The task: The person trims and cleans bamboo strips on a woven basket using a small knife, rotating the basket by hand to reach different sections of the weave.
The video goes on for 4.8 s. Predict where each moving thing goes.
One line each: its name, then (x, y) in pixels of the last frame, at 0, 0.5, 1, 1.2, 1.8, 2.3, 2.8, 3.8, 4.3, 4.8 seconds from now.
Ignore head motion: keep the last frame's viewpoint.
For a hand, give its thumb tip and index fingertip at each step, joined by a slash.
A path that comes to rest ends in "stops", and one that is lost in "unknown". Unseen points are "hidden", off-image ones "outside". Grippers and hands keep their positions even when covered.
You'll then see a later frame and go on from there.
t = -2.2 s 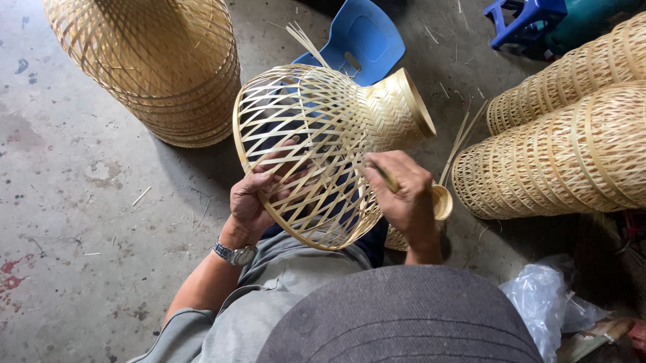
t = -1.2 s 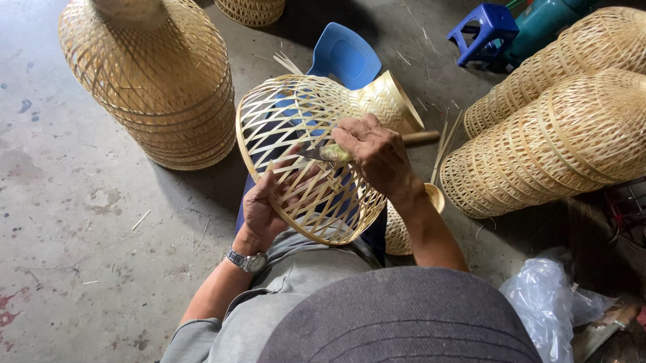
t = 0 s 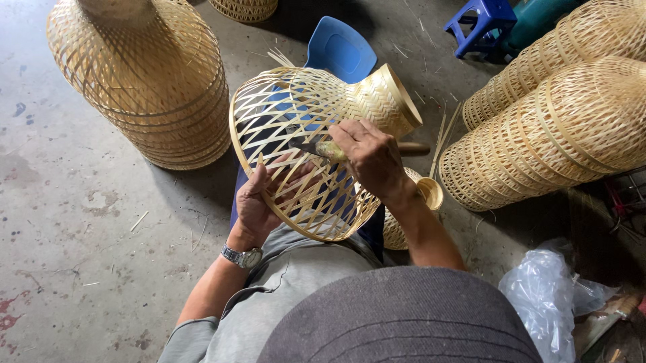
small knife with a wooden handle: (343, 150) (357, 184) (333, 188) (331, 189) (333, 188) (332, 186) (332, 186) (376, 195) (348, 196) (340, 205)
left hand: (258, 163)/(295, 153) (258, 161)/(294, 143) (267, 176)/(291, 155) (270, 178)/(290, 157) (275, 184)/(296, 163) (275, 183)/(295, 160) (279, 187)/(296, 160) (269, 188)/(284, 146) stops
right hand: (344, 135)/(333, 126) (336, 174)/(331, 167) (330, 188)/(330, 159) (330, 191)/(330, 157) (334, 180)/(332, 163) (331, 180)/(330, 161) (325, 187)/(330, 163) (358, 179)/(359, 170) (329, 188)/(333, 174) (331, 195)/(337, 172)

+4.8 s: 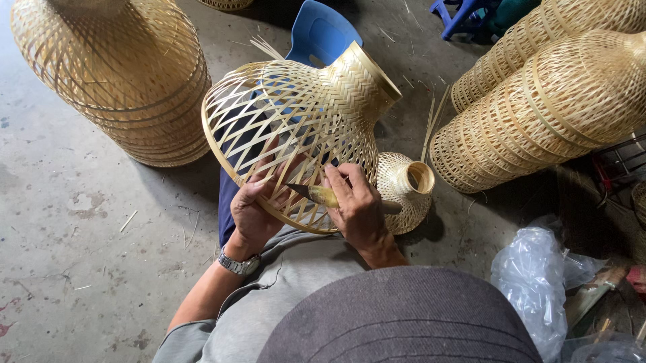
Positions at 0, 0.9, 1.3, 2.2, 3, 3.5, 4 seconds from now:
small knife with a wooden handle: (333, 198) (358, 193) (356, 194) (348, 195) (347, 169) stops
left hand: (262, 184)/(279, 136) (253, 182)/(274, 136) (252, 181)/(274, 136) (257, 182)/(280, 137) (249, 171)/(275, 132) (246, 166)/(275, 130) (250, 170)/(276, 136)
right hand: (323, 188)/(328, 164) (335, 180)/(335, 169) (332, 181)/(332, 171) (324, 183)/(330, 175) (321, 182)/(317, 158) (319, 185)/(318, 162) (322, 190)/(323, 169)

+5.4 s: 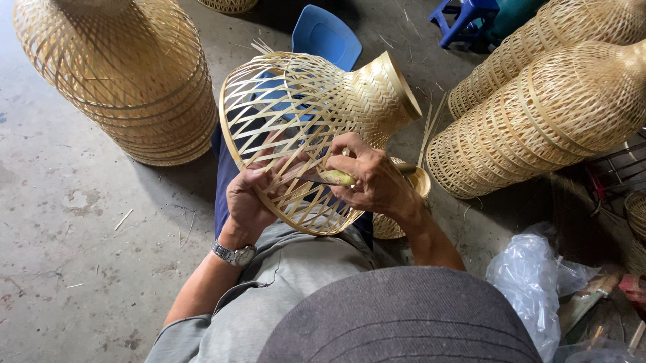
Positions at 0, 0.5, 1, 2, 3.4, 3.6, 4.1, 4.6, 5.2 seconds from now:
small knife with a wooden handle: (347, 178) (347, 183) (354, 179) (356, 180) (351, 192) (359, 184) (358, 172) (350, 179) (364, 181)
left hand: (262, 171)/(285, 135) (260, 177)/(285, 137) (260, 180)/(287, 140) (263, 185)/(291, 138) (264, 193)/(295, 140) (263, 195)/(295, 142) (265, 197)/(298, 149) stops
right hand: (333, 186)/(327, 167) (324, 187)/(328, 171) (332, 193)/(330, 171) (340, 184)/(328, 173) (336, 192)/(331, 173) (332, 179)/(334, 171) (338, 179)/(346, 181) (343, 177)/(342, 180) (335, 198)/(335, 174)

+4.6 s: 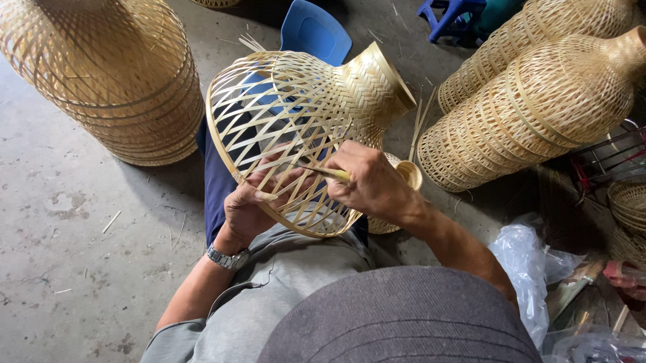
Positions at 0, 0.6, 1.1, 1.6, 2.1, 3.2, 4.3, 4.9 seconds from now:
small knife with a wooden handle: (343, 176) (356, 178) (358, 176) (359, 175) (367, 185) (346, 203) (340, 201) (341, 193)
left hand: (258, 196)/(285, 148) (256, 192)/(287, 147) (255, 192)/(287, 145) (253, 193)/(286, 146) (252, 190)/(281, 146) (255, 196)/(287, 142) (260, 203)/(292, 144) (269, 209)/(297, 148)
right hand: (335, 174)/(335, 178) (328, 196)/(328, 172) (331, 194)/(332, 173) (342, 181)/(330, 170) (343, 182)/(339, 179) (337, 188)/(334, 171) (329, 196)/(329, 172) (325, 190)/(327, 173)

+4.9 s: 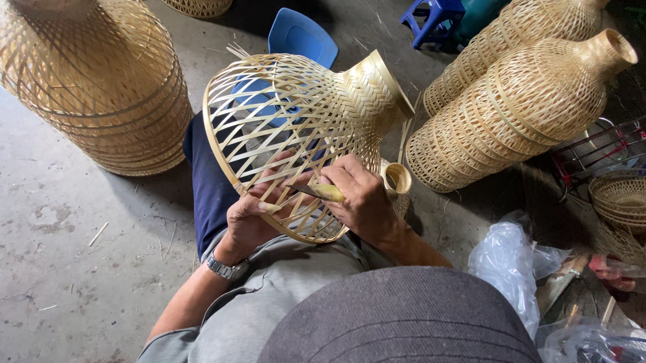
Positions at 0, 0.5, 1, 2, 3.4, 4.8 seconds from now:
woven bamboo basket with a narrow neck: (302, 138) (302, 138) (301, 136) (294, 135) (313, 143) (313, 114)
small knife with a wooden handle: (336, 194) (330, 198) (335, 188) (358, 182) (397, 101) (408, 140)
left hand: (265, 211)/(292, 151) (262, 207)/(292, 154) (259, 201)/(299, 165) (243, 188)/(286, 158) (239, 183)/(278, 155) (246, 133)/(247, 125)
right hand: (320, 191)/(322, 175) (326, 199)/(323, 171) (321, 184)/(319, 166) (331, 173)/(331, 162) (361, 111)/(377, 90) (381, 128)/(390, 131)

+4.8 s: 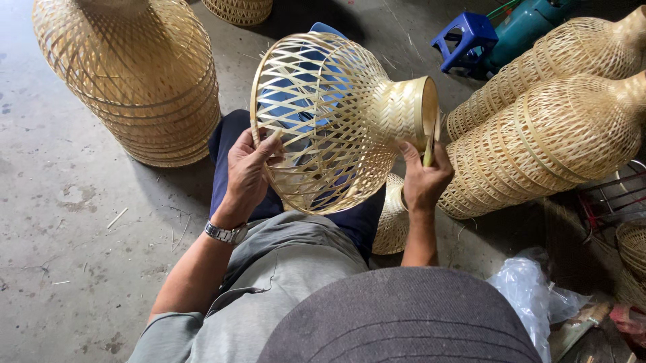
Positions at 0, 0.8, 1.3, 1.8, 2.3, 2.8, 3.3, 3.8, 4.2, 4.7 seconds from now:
woven bamboo basket with a narrow neck: (337, 123) (339, 133) (347, 135) (361, 126) (351, 135) (351, 139) (352, 141) (344, 138) (344, 135) (344, 132)
small knife with a wooden handle: (428, 157) (422, 180) (431, 183) (428, 177) (429, 191) (399, 211) (400, 215) (483, 196) (432, 182) (427, 213)
left hand: (272, 136)/(273, 128) (281, 150)/(278, 123) (271, 135)/(279, 126) (270, 118)/(282, 106) (268, 128)/(272, 112) (270, 130)/(275, 113) (271, 131)/(275, 114) (264, 128)/(269, 113) (267, 119)/(273, 107) (269, 112)/(277, 102)
right hand: (402, 142)/(410, 147) (405, 163)/(413, 182) (411, 170)/(416, 179) (411, 157)/(421, 168) (408, 178)/(440, 148) (365, 184)/(388, 148) (363, 184)/(372, 155) (487, 177)/(521, 161) (423, 173)/(438, 157) (433, 181)/(422, 176)

